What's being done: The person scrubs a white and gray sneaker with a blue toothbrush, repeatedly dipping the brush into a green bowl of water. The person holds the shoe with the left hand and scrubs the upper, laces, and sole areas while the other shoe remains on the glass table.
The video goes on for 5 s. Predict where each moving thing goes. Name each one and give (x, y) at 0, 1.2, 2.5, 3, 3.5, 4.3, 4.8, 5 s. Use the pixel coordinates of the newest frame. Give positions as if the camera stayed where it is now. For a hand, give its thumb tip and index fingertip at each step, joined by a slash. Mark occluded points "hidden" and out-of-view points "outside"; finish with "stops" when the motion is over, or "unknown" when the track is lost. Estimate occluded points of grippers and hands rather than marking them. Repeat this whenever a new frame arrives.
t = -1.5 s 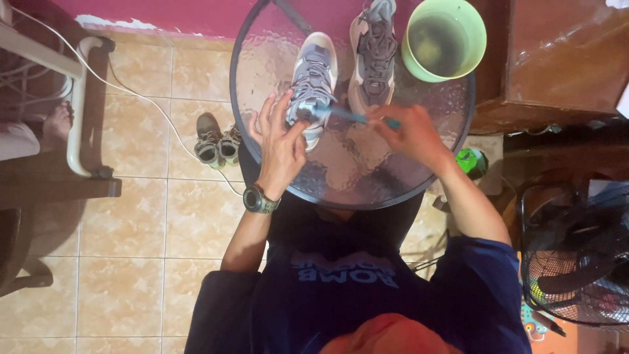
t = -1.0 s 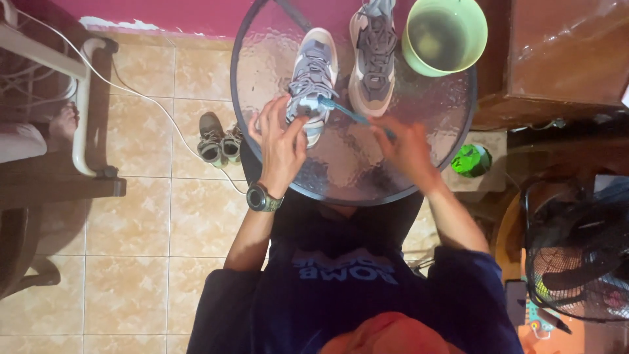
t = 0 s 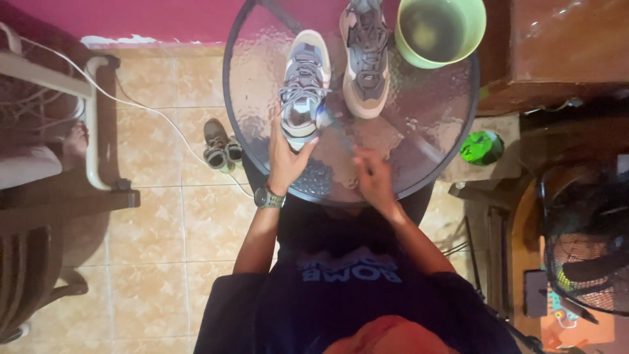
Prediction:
white and gray sneaker: (306, 88) (288, 92) (288, 93) (291, 100) (293, 102) (294, 100) (298, 98) (300, 101)
blue toothbrush: (343, 136) (301, 154) (318, 151) (327, 135) (310, 151) (308, 149) (321, 136) (347, 107)
left hand: (317, 135)/(278, 102) (267, 128)/(279, 139) (269, 129)/(274, 144) (265, 126)/(278, 125) (263, 128)/(278, 130) (266, 127)/(277, 136) (290, 133)/(276, 135) (297, 133)/(282, 135)
right hand: (357, 158)/(354, 150) (321, 175)/(320, 166) (340, 169)/(335, 161) (337, 146)/(337, 136) (327, 166)/(323, 164) (327, 166)/(324, 159) (338, 154)/(335, 146) (356, 131)/(358, 134)

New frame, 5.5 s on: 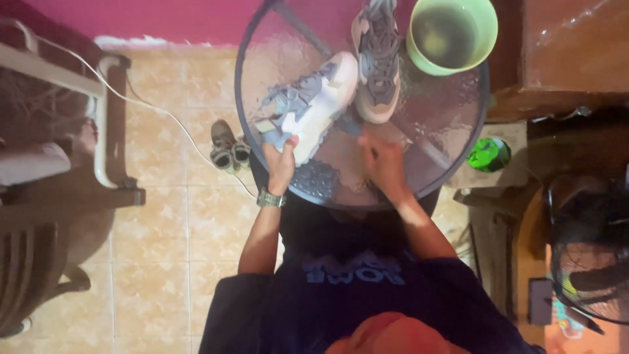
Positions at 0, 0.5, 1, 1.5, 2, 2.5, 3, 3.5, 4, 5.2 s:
white and gray sneaker: (311, 106) (311, 105) (313, 104) (315, 104) (313, 105) (295, 110) (293, 111) (293, 111) (294, 110) (289, 103)
blue toothbrush: (351, 126) (337, 145) (343, 148) (339, 150) (351, 143) (337, 144) (340, 136) (341, 139) (350, 124) (323, 144)
left hand: (303, 134)/(289, 136) (300, 137)/(288, 137) (302, 136)/(291, 134) (296, 136)/(288, 132) (310, 140)/(289, 120) (277, 130)/(253, 103) (274, 128)/(253, 101) (275, 129)/(255, 101) (273, 129)/(256, 102) (263, 116)/(251, 105)
right hand: (360, 142)/(361, 137) (353, 158)/(356, 156) (355, 160)/(357, 157) (349, 166)/(352, 165) (361, 160)/(364, 157) (348, 160)/(348, 158) (350, 153)/(350, 150) (351, 154)/(351, 152) (362, 146)/(360, 145) (333, 157)/(337, 152)

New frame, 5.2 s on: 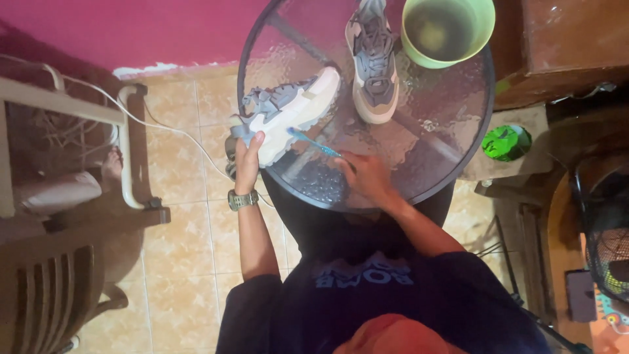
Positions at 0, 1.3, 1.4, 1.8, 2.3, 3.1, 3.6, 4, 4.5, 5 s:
white and gray sneaker: (288, 114) (286, 112) (286, 112) (289, 113) (301, 120) (318, 128) (322, 147) stops
blue toothbrush: (325, 149) (328, 134) (326, 134) (330, 136) (350, 136) (359, 102) (375, 121) (346, 160) (323, 172) (355, 138)
left hand: (263, 129)/(252, 120) (263, 123)/(251, 122) (262, 129)/(253, 123) (265, 134)/(260, 131) (288, 151)/(270, 133) (302, 170)/(293, 149) (323, 188)/(330, 181) (323, 195)/(329, 182) (341, 202)/(300, 167) (334, 194)/(295, 156)
right hand: (337, 161)/(340, 156) (339, 148)/(338, 149) (338, 152)/(338, 149) (342, 152)/(341, 149) (360, 156)/(359, 159) (368, 121)/(364, 106) (390, 142)/(384, 131) (364, 177)/(359, 170) (338, 189)/(333, 182) (362, 155)/(362, 147)

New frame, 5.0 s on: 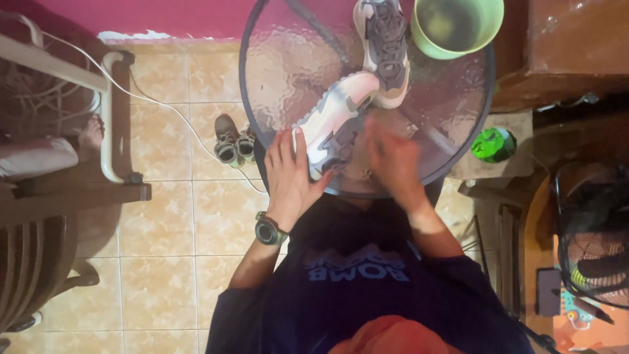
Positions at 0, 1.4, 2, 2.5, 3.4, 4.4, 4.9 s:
white and gray sneaker: (332, 123) (321, 75) (320, 77) (322, 77) (312, 84) stops
blue toothbrush: (362, 117) (325, 100) (349, 85) (328, 106) (339, 82) (327, 98) (328, 85)
left hand: (335, 172)/(300, 129) (317, 114)/(286, 69) (319, 115)/(285, 69) (321, 117)/(284, 69) (305, 108)/(248, 77) (269, 100)/(269, 91) (266, 101)/(270, 91)
right hand: (367, 135)/(367, 126) (337, 114)/(337, 114) (355, 105)/(352, 99) (341, 123)/(338, 111) (349, 101)/(348, 93) (343, 118)/(348, 123) (351, 102)/(341, 92)

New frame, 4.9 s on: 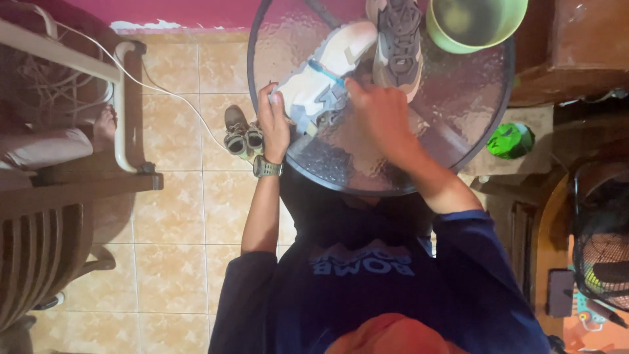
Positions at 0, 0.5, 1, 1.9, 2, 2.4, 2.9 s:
blue toothbrush: (337, 80) (340, 82) (323, 105) (317, 125) (330, 104) (313, 136) (343, 86)
left hand: (273, 96)/(278, 85) (270, 95)/(278, 85) (260, 97)/(278, 83) (255, 101)/(278, 84) (256, 101)/(279, 84) (251, 104)/(279, 83) (259, 99)/(278, 85)
right hand: (361, 97)/(350, 87) (358, 98)/(358, 98) (343, 113)/(339, 125) (331, 137)/(329, 132) (342, 127)/(340, 118) (330, 151)/(328, 150) (351, 105)/(348, 105)

